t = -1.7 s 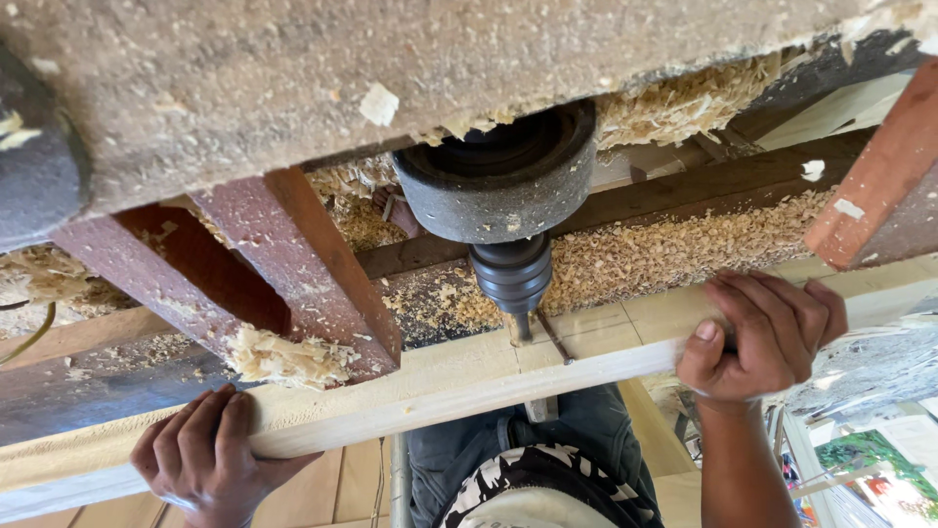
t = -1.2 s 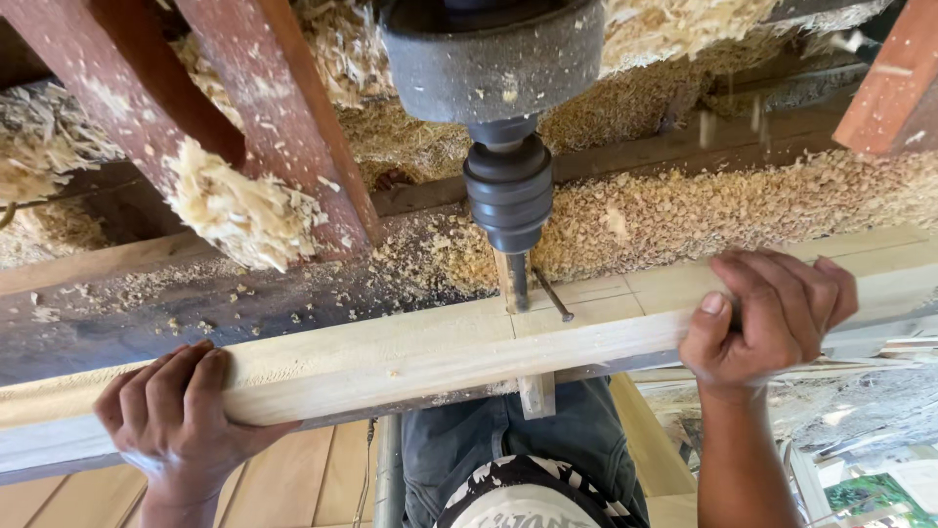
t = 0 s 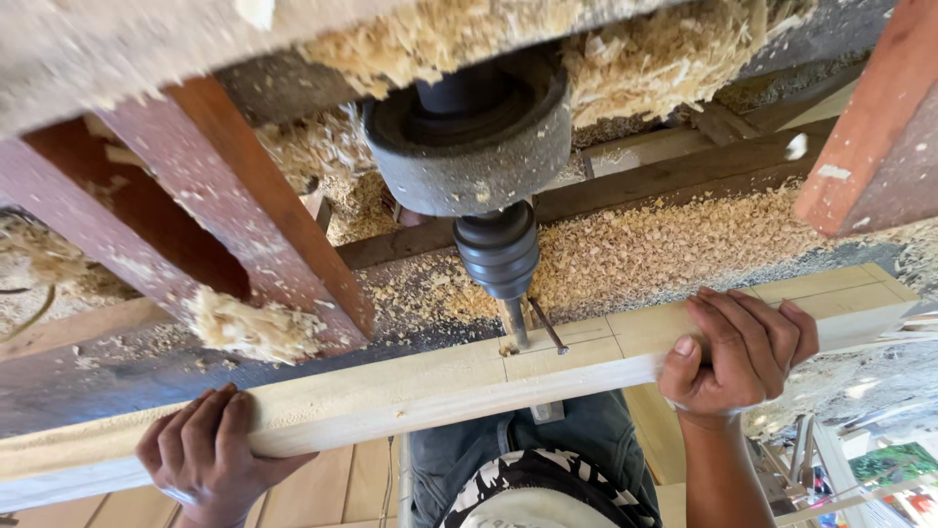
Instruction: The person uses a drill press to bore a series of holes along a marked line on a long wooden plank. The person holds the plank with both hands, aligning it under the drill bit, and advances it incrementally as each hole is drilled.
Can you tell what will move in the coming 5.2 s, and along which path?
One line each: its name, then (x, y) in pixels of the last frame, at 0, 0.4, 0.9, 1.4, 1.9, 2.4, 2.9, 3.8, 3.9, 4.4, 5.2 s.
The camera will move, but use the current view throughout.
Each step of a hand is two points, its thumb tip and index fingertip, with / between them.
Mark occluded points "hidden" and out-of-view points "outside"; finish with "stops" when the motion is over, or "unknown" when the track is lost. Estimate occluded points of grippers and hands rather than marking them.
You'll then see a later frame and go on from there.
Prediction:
long pale wooden plank: (437, 386) (434, 384) (430, 380) (430, 374) (429, 370) (427, 386) (424, 382) (419, 387) (417, 385) (417, 380) (411, 372)
left hand: (318, 422)/(241, 400) (309, 420)/(234, 393) (304, 418)/(226, 387) (302, 413)/(223, 383) (312, 416)/(229, 381) (320, 423)/(236, 391) (316, 420)/(234, 390) (305, 429)/(221, 397) (304, 431)/(222, 397) (299, 426)/(212, 395) (301, 412)/(212, 381)
right hand: (690, 330)/(688, 302) (694, 330)/(691, 302) (698, 326)/(695, 295) (700, 316)/(696, 288) (706, 304)/(701, 274) (679, 337)/(679, 309) (671, 336)/(671, 307) (682, 330)/(677, 303) (684, 329)/(679, 303) (687, 319)/(684, 293) (690, 310)/(685, 286)

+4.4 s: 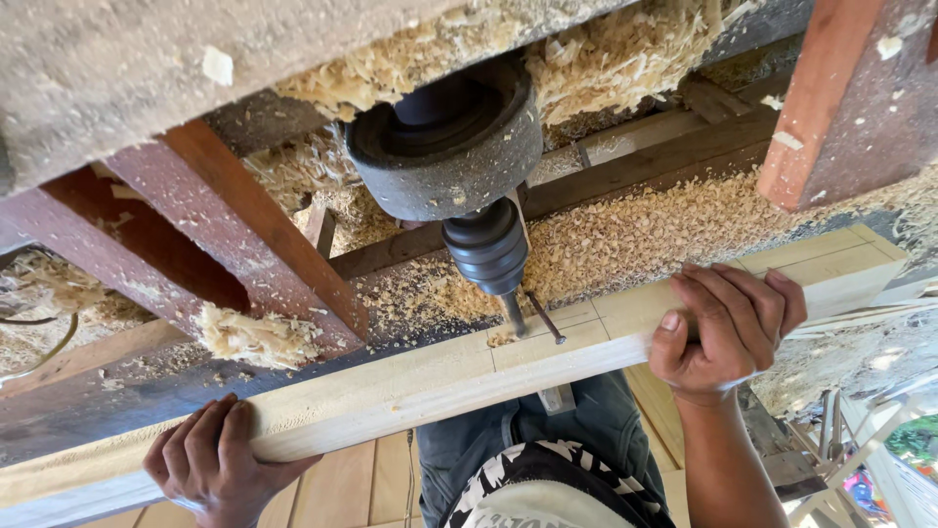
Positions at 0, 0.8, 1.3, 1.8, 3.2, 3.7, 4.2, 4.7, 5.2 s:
long pale wooden plank: (425, 381) (419, 375) (422, 384) (418, 380) (408, 381) (401, 371) (415, 382) (407, 379) (409, 387)
left hand: (322, 431)/(241, 408) (323, 418)/(240, 395) (361, 411)/(287, 384) (358, 410)/(285, 385) (345, 412)/(270, 387) (346, 413)/(264, 386) (360, 412)/(286, 381) (358, 419)/(280, 389) (349, 415)/(279, 387)
right hand: (675, 306)/(673, 281) (675, 298)/(672, 274) (660, 327)/(662, 297) (657, 319)/(655, 293) (671, 299)/(663, 276) (664, 283)/(658, 262) (660, 323)/(655, 299) (649, 309)/(647, 291) (660, 315)/(652, 293)

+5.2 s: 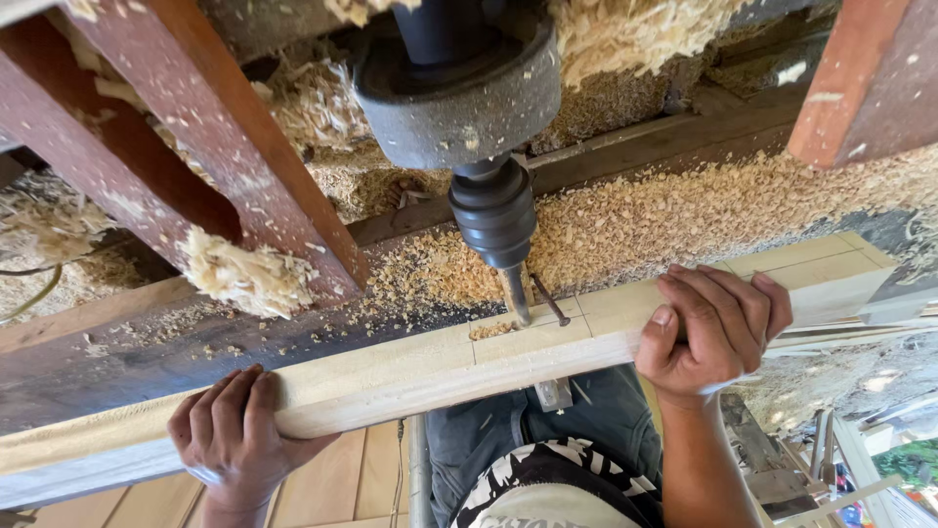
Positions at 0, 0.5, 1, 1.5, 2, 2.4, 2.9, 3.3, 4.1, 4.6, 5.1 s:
long pale wooden plank: (405, 375) (399, 370) (401, 364) (407, 369) (412, 364) (407, 368) (412, 358) (410, 361) (422, 366) stops
left hand: (338, 408)/(265, 376) (334, 407)/(257, 374) (328, 401)/(251, 374) (341, 406)/(269, 371) (353, 401)/(276, 371) (344, 409)/(266, 375) (346, 401)/(269, 365) (345, 401)/(264, 371) (363, 401)/(281, 372) (362, 397)/(275, 363) (370, 404)/(286, 369)
right hand: (670, 302)/(660, 281) (675, 292)/(665, 272) (688, 268)/(676, 256) (682, 287)/(671, 265) (678, 292)/(667, 274) (678, 291)/(666, 274) (687, 275)/(673, 257) (688, 279)/(678, 262) (696, 288)/(684, 269) (698, 275)/(685, 258) (700, 290)/(686, 274)

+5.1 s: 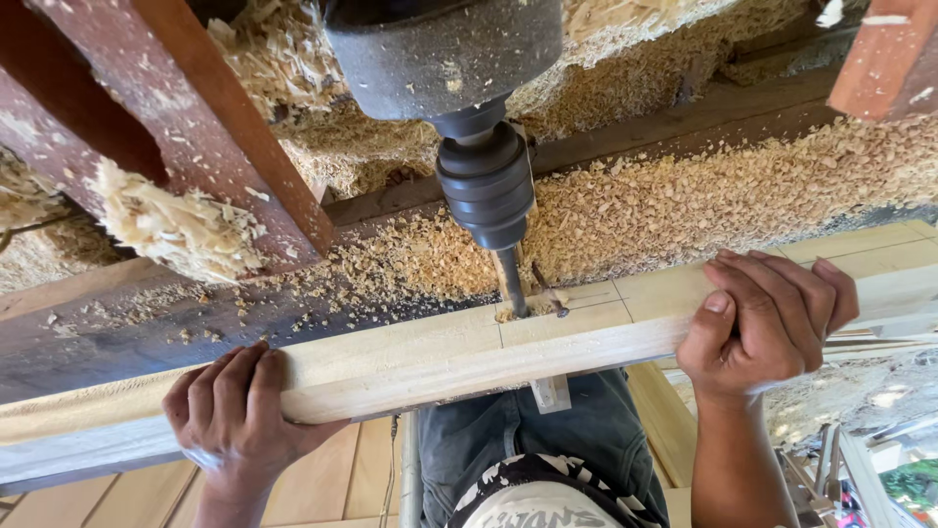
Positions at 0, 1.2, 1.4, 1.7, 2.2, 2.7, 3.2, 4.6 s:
long pale wooden plank: (424, 358) (429, 342) (431, 343) (427, 339) (400, 369) (391, 367) (383, 366) (375, 350)
left hand: (362, 398)/(273, 357) (353, 386)/(269, 340) (355, 390)/(276, 343) (350, 386)/(268, 341) (338, 403)/(256, 360) (343, 397)/(256, 361) (338, 406)/(245, 363) (326, 392)/(232, 346)
right hand: (726, 286)/(709, 271) (750, 255)/(729, 241) (748, 256)/(727, 243) (742, 263)/(725, 246) (697, 318)/(704, 280) (712, 299)/(700, 275) (725, 287)/(706, 270) (753, 252)/(727, 238)

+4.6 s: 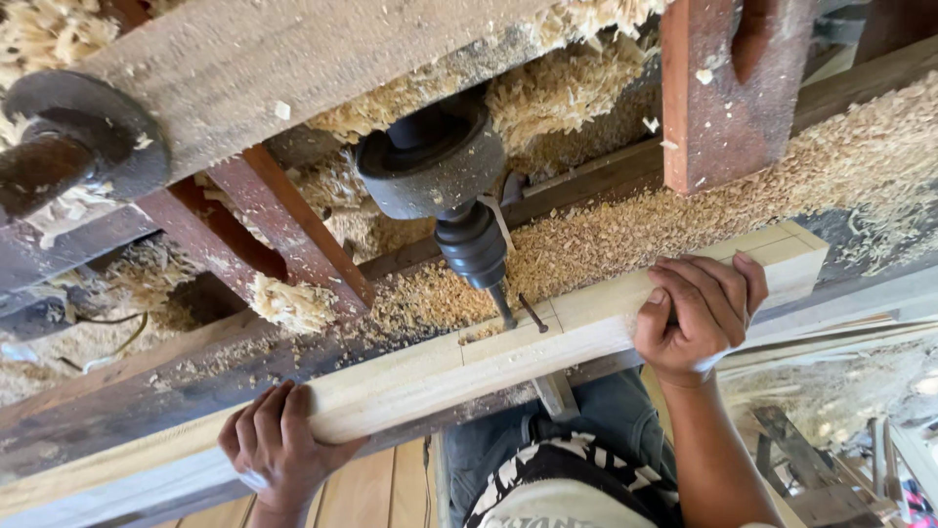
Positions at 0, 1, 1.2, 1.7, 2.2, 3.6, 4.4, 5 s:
right hand: (664, 285)/(650, 274) (651, 311)/(640, 301) (648, 312)/(638, 301) (651, 303)/(639, 294) (653, 301)/(639, 292) (654, 278)/(641, 270) (645, 314)/(633, 302) (642, 311)/(631, 300)

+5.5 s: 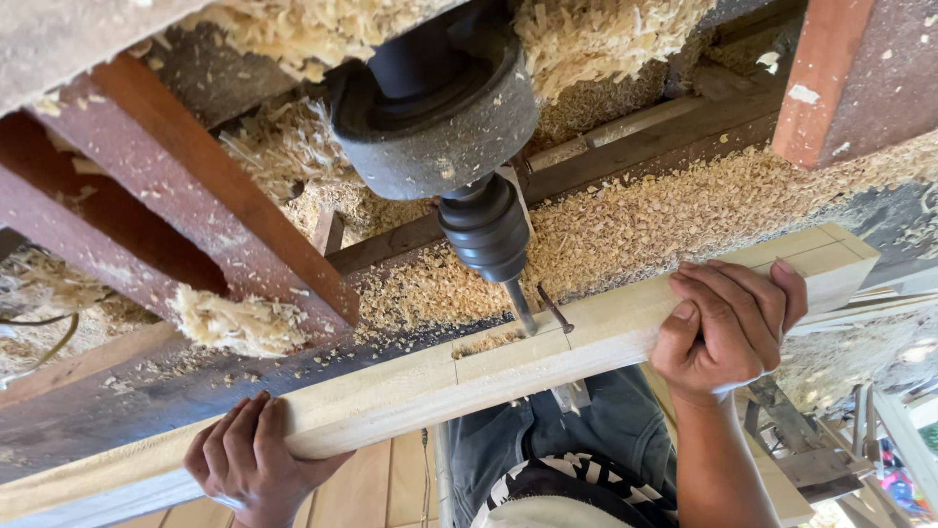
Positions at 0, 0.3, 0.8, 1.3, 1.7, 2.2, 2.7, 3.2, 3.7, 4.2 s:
long pale wooden plank: (388, 399) (386, 398) (385, 395) (377, 394) (373, 374) (384, 399) (375, 392) stops
left hand: (359, 426)/(276, 406) (357, 426)/(271, 407) (353, 422)/(270, 403) (346, 426)/(261, 409) (389, 399)/(307, 363) (405, 415)/(325, 382) (401, 409)/(320, 378) (405, 413)/(319, 381) (403, 414)/(316, 384) (402, 412)/(311, 384)
right hand: (692, 298)/(671, 282) (695, 293)/(674, 275) (703, 280)/(678, 264) (697, 267)/(674, 256) (688, 258)/(676, 245) (665, 317)/(664, 286) (678, 300)/(665, 284) (689, 291)/(673, 281) (694, 282)/(676, 273) (697, 276)/(676, 265)

